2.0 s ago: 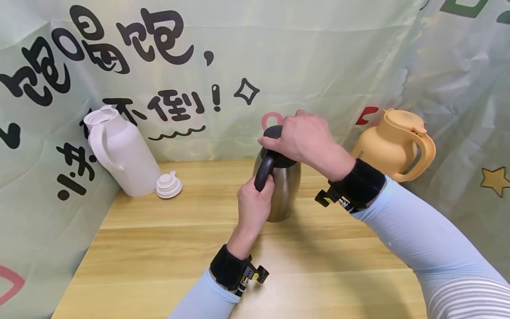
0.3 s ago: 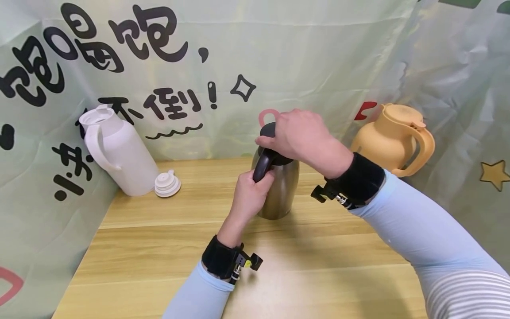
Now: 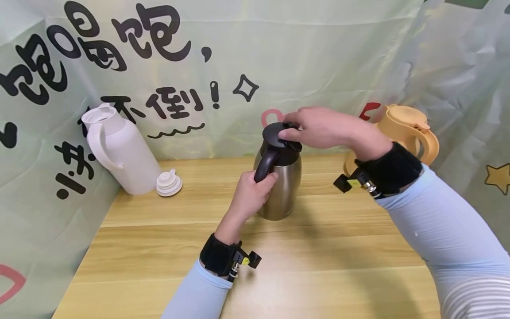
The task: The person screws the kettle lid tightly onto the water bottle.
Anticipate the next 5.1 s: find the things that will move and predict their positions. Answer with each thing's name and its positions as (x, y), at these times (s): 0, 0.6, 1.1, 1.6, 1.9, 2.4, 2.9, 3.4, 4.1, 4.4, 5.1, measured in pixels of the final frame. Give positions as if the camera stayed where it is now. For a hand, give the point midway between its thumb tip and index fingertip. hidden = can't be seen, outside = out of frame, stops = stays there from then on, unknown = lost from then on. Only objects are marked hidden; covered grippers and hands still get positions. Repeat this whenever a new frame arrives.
right hand: (286, 133) (297, 141) (293, 140) (280, 141) (281, 140) (286, 140) (278, 140) (284, 137) stops

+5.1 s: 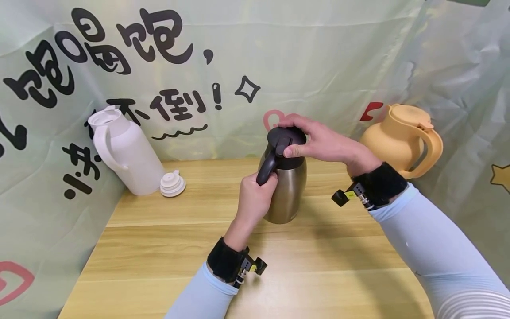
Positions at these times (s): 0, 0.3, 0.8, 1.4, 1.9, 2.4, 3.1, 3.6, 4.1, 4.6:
stainless steel thermos jug: (284, 183) (283, 183) (284, 183) (284, 183) (284, 184) (285, 183) (285, 182) (287, 180) (288, 180) (296, 181)
black thermos lid: (286, 137) (286, 138) (286, 139) (285, 139) (284, 139) (285, 139) (287, 136) (294, 135) (295, 136) (306, 137)
left hand: (276, 183) (279, 186) (275, 183) (273, 181) (274, 180) (277, 180) (283, 178) (297, 179) (287, 198) (275, 207)
right hand: (285, 139) (284, 140) (282, 140) (280, 139) (281, 140) (281, 138) (297, 148) (296, 167) (292, 179) (313, 178)

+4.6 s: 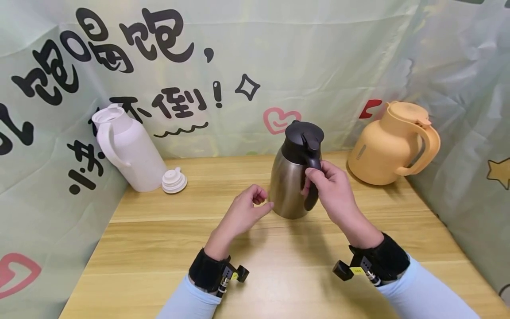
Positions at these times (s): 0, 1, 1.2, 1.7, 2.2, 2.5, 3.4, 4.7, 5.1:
stainless steel thermos jug: (295, 177) (322, 163) (329, 157) (336, 150) stops
black thermos lid: (304, 134) (337, 121) (344, 115) (352, 108) stops
left hand: (274, 203) (276, 210) (276, 210) (276, 211) (277, 212) (276, 212) (263, 204) (179, 172) (131, 154)
right hand: (312, 173) (350, 151) (357, 144) (363, 133) (365, 132) (366, 132) (373, 137) (299, 198) (293, 203)

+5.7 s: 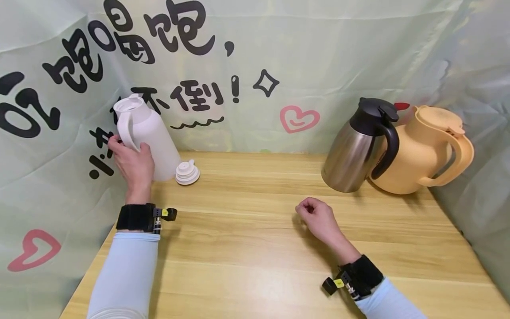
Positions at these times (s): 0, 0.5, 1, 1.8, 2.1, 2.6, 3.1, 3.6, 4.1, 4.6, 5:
white thermos jug: (149, 141) (151, 141) (156, 150) (173, 173) (192, 175) (239, 171) (265, 168) (272, 165) stops
left hand: (131, 140) (140, 131) (136, 143) (154, 171) (177, 174) (228, 172) (250, 160) (252, 155) (252, 152) (256, 156) (257, 154)

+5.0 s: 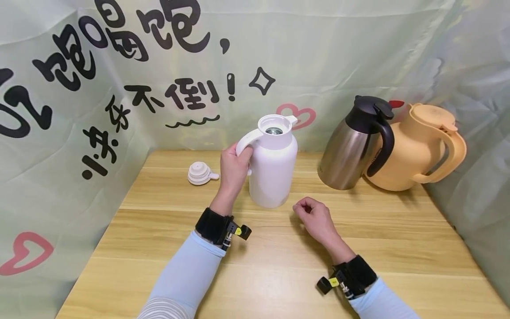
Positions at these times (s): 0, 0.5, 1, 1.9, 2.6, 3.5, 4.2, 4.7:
white thermos lid: (200, 173) (200, 173) (200, 173) (201, 170) (215, 184) (241, 211) (265, 218) (278, 211)
left hand: (253, 152) (244, 154) (201, 157) (203, 167) (217, 181) (245, 210) (270, 219) (283, 214)

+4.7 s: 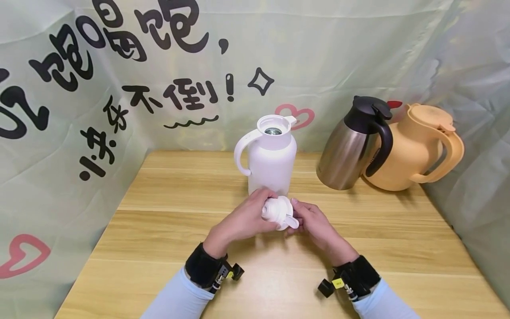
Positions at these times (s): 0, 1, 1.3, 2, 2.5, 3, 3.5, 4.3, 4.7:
white thermos lid: (278, 212) (288, 205) (298, 195) (322, 140) (305, 111) (281, 110) (275, 116) (274, 120) (273, 120)
left hand: (282, 214) (283, 202) (265, 185) (248, 142) (250, 149) stops
right hand: (291, 206) (297, 200) (308, 190) (334, 132) (313, 101) (284, 103) (276, 110) (274, 116) (272, 116)

